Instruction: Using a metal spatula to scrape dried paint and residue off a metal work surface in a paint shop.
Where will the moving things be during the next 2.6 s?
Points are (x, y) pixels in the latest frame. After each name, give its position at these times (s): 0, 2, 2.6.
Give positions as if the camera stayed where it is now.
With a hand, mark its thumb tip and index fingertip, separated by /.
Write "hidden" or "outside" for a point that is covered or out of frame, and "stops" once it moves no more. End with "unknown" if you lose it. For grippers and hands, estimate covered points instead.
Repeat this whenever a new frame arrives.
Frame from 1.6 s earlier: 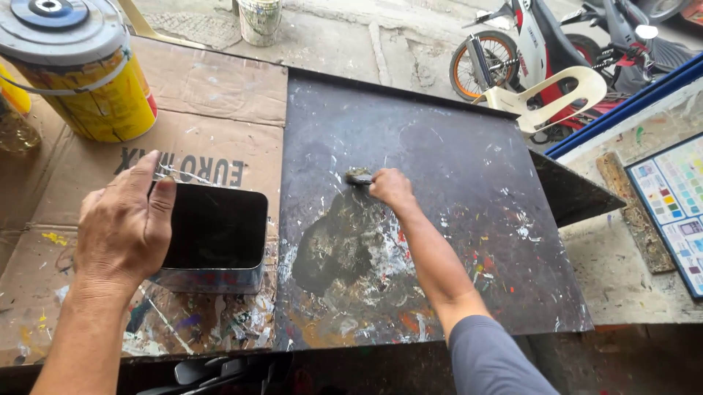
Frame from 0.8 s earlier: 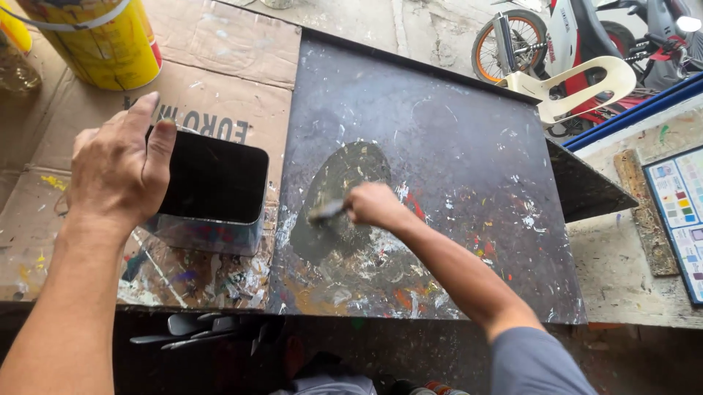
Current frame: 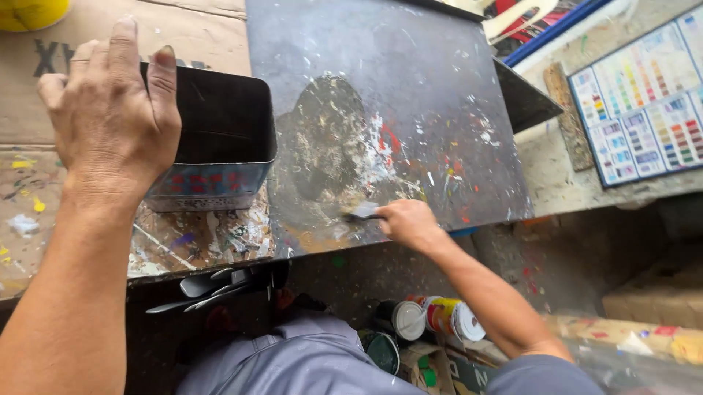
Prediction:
paintbrush with dark handle: (367, 212) (414, 224) (211, 136)
left hand: (165, 49)/(128, 21) (136, 38)/(125, 8) (105, 44)/(131, 28)
right hand: (381, 223)/(375, 214) (428, 236)/(424, 229) (232, 128)/(228, 116)

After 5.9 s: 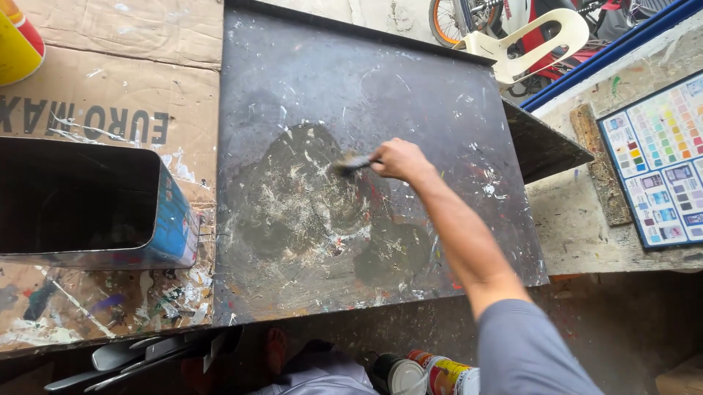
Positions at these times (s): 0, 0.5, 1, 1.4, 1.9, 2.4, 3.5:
paintbrush with dark handle: (356, 163) (308, 145) (310, 144) (267, 136) (238, 195) (351, 289) (70, 213)
right hand: (373, 175)/(368, 172) (323, 156)/(317, 154) (327, 143)/(326, 142) (288, 142)/(284, 147) (261, 197)/(257, 202) (369, 306)/(360, 292) (102, 212)/(111, 195)

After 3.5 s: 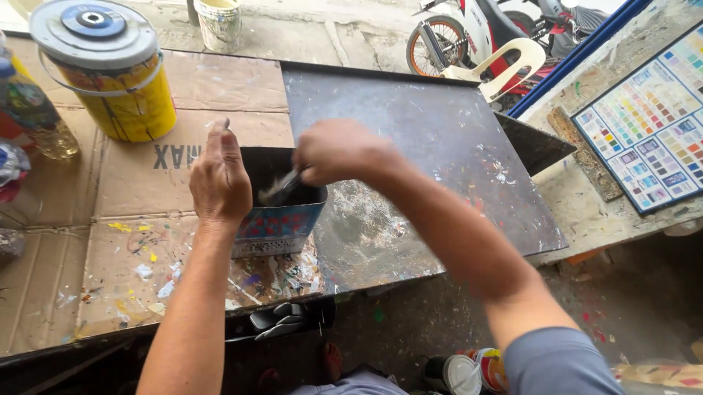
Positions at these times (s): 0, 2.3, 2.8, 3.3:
paintbrush with dark handle: (285, 185) (445, 178) (403, 161) (380, 192)
right hand: (306, 181)/(302, 175) (454, 191)/(449, 187) (417, 167)/(412, 163) (397, 187)/(394, 192)

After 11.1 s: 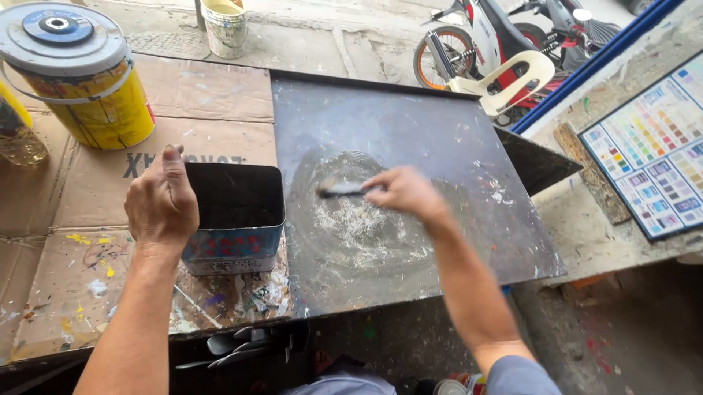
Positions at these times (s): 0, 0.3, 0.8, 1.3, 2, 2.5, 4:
paintbrush with dark handle: (346, 191) (308, 190) (350, 205) (333, 215) (329, 286) (348, 295) (361, 269)
left hand: (162, 150)/(185, 157) (170, 151)/(191, 156) (173, 147)/(190, 155) (175, 147)/(188, 149) (172, 147)/(181, 174) (172, 149)/(177, 161) (177, 146)/(183, 159)
right hand: (369, 204)/(363, 196) (326, 197)/(318, 200) (368, 205)/(361, 210) (352, 218)/(351, 229) (352, 298)/(337, 292) (366, 310)/(362, 300) (375, 283)/(367, 275)

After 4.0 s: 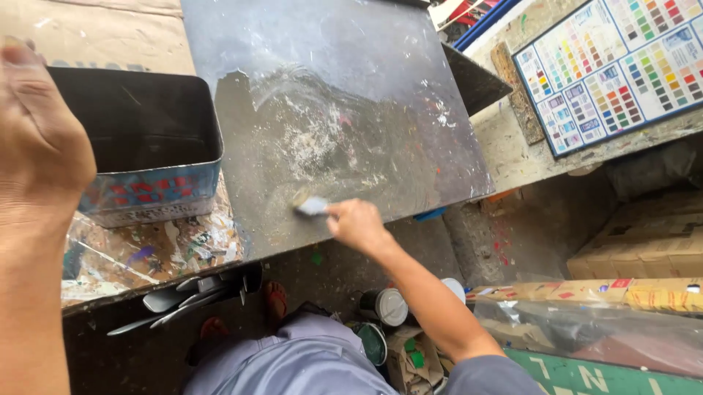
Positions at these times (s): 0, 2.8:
paintbrush with dark handle: (315, 207) (369, 117)
left hand: (17, 45)/(38, 69) outside/(19, 46)
right hand: (332, 221)/(322, 214) (392, 125)/(382, 119)

